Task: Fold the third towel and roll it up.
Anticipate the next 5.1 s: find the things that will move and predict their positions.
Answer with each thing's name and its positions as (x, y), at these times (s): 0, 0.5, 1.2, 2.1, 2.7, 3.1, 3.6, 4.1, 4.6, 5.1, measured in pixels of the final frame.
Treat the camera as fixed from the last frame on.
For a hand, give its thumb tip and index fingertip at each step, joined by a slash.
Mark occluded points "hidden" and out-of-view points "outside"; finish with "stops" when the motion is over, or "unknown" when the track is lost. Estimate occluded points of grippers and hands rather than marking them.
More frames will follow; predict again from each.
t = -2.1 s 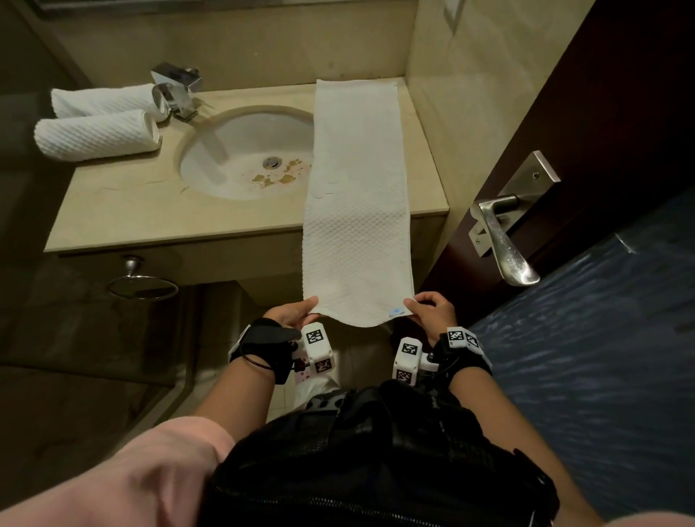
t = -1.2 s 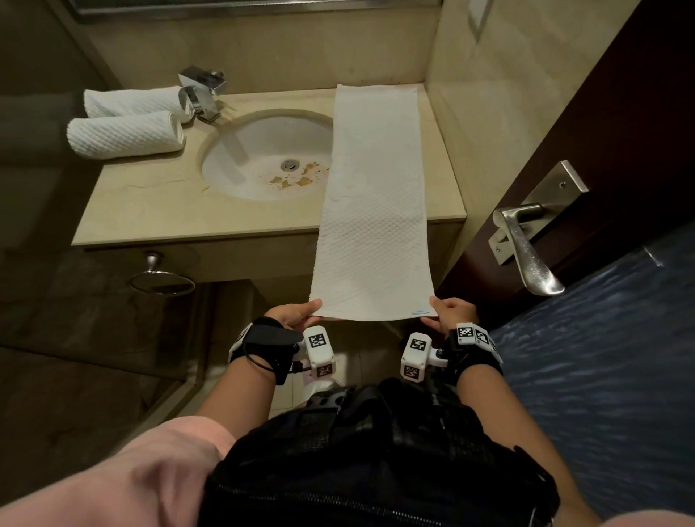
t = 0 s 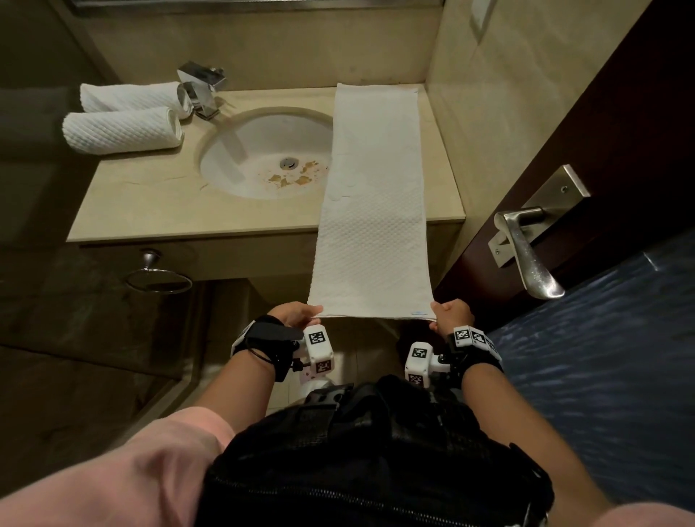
left hand: (322, 313)/(320, 316) (317, 313)/(321, 314) (315, 305)/(323, 294) (306, 280)/(308, 286) (319, 280)/(316, 288) (319, 290)/(317, 291) (314, 283)/(323, 280) (318, 281)/(324, 282) (319, 277)/(314, 277) (322, 271)/(318, 272)
right hand: (435, 305)/(438, 313) (437, 307)/(441, 312) (430, 305)/(429, 301) (415, 298)/(416, 298) (421, 309)/(421, 304) (420, 309)/(419, 307) (418, 310)/(412, 305) (408, 315)/(408, 300) (411, 285)/(414, 294) (407, 281)/(417, 290)

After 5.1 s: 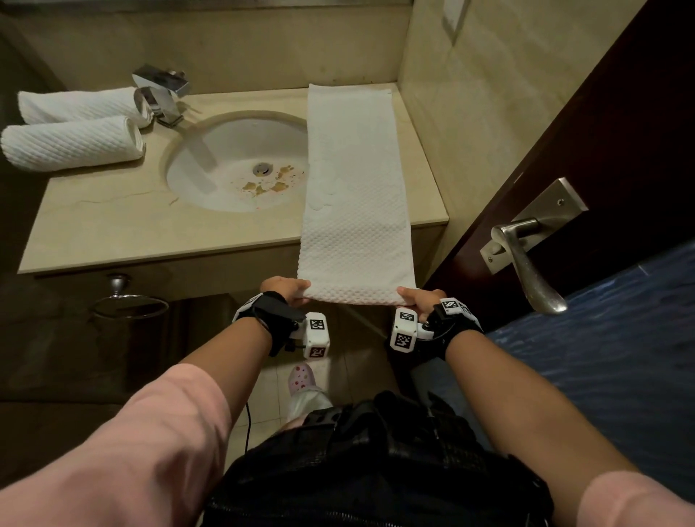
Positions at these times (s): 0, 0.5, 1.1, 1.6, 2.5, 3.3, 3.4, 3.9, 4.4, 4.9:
white textured towel: (355, 198) (354, 194) (352, 190) (351, 186) (350, 183) (350, 179) (350, 179) (348, 174) (349, 172) (347, 165)
left hand: (311, 286)/(307, 287) (310, 285)/(304, 281) (311, 274)/(301, 269) (308, 260)/(299, 269) (303, 260)/(296, 257) (347, 262)/(352, 255) (346, 258)/(352, 256) (350, 267)/(347, 257) (353, 268)/(350, 248) (354, 254)/(352, 243)
right hand: (399, 290)/(408, 298) (404, 287)/(418, 281) (402, 275)/(401, 276) (397, 273)/(401, 276) (389, 266)/(394, 271) (399, 255)/(395, 261) (399, 253)/(397, 261) (372, 278)/(376, 246) (384, 251)/(379, 250) (378, 255)/(372, 243)

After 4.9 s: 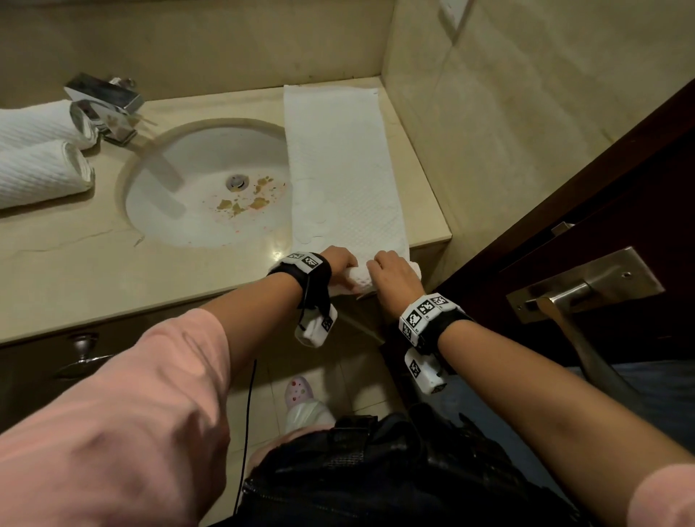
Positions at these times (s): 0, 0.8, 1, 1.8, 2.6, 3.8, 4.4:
white textured towel: (342, 190) (341, 184) (341, 181) (337, 180) (334, 171) (334, 164) (334, 163)
left hand: (358, 290)/(353, 276) (347, 279)/(347, 260) (347, 276)/(346, 259) (346, 260)/(342, 257) (346, 255)/(340, 251) (340, 252)/(334, 239) (343, 255)/(329, 240)
right hand: (384, 289)/(376, 276) (376, 256)/(376, 260) (376, 253)/(377, 257) (370, 267)/(370, 244) (367, 243)/(366, 245) (365, 263)/(361, 232) (364, 226)/(367, 232)

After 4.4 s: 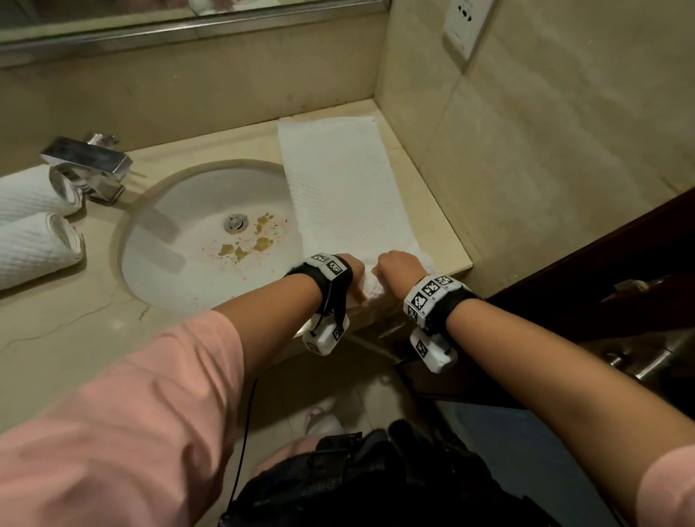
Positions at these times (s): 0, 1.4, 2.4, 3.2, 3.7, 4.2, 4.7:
white textured towel: (346, 206) (352, 194) (348, 186) (345, 183) (347, 180) (345, 176) (342, 175)
left hand: (368, 304)/(349, 287) (357, 276)/(354, 268) (356, 269)/(352, 246) (356, 237)/(352, 241) (355, 254)/(351, 241) (358, 237)/(356, 223) (357, 220)/(352, 223)
right hand: (386, 270)/(389, 274) (392, 270)/(385, 255) (388, 267)/(384, 251) (377, 259)/(378, 242) (391, 238)/(378, 223) (380, 234)/(383, 219) (370, 240)/(370, 226)

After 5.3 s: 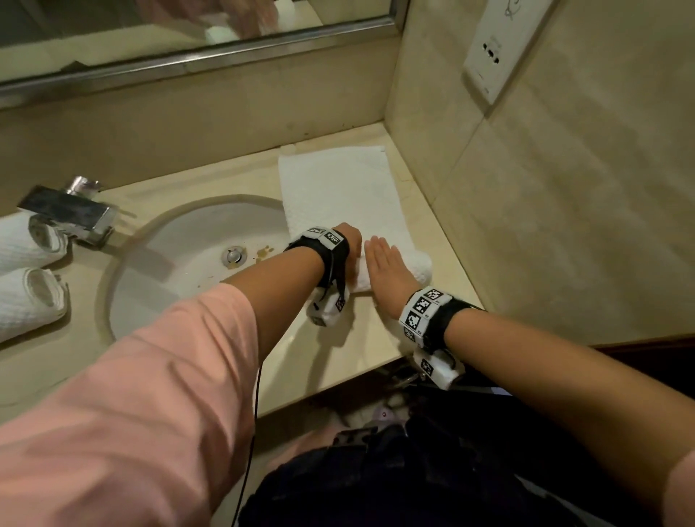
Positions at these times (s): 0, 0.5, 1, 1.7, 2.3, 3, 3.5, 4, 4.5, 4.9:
white textured towel: (347, 212) (344, 218) (347, 220) (344, 215) (345, 206) (339, 204) (336, 201) (342, 194) (339, 186) (331, 181)
left hand: (358, 284)/(349, 267) (369, 276)/(354, 256) (348, 283)/(351, 247) (351, 263)/(347, 250) (353, 258)/(339, 245) (342, 246)/(343, 216) (338, 239)/(340, 209) (338, 222)/(335, 211) (343, 219)/(331, 213) (339, 216)/(337, 182)
right hand: (382, 287)/(372, 241) (368, 282)/(361, 239) (369, 276)/(357, 237) (370, 268)/(358, 230) (370, 278)/(359, 232) (361, 248)/(347, 210) (366, 234)/(351, 202) (371, 236)/(359, 199) (375, 222)/(353, 194) (361, 201)/(354, 195)

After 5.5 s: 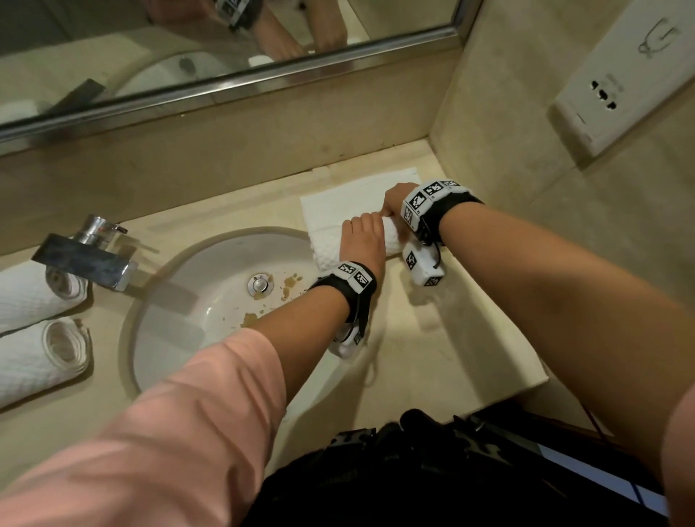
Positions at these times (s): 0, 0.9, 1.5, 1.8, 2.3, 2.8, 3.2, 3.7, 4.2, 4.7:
white textured towel: (364, 217) (374, 213) (372, 211) (369, 206) (370, 202) (359, 198) (359, 192) (363, 182) stops
left hand: (371, 249)/(370, 224) (382, 236)/(364, 207) (373, 229)/(365, 192) (370, 235)/(364, 194) (362, 221)/(360, 186) (354, 208)/(354, 173) (355, 215)/(348, 177) (358, 199)/(344, 164) (338, 174)/(337, 164) (333, 177)/(331, 200)
right hand: (394, 226)/(390, 213) (392, 247)/(381, 201) (386, 230)/(376, 201) (383, 218)/(367, 196) (389, 226)/(376, 177) (391, 200)/(381, 193) (385, 197)/(373, 191) (392, 158)/(418, 154) (394, 148)/(396, 163) (397, 157)/(405, 164)

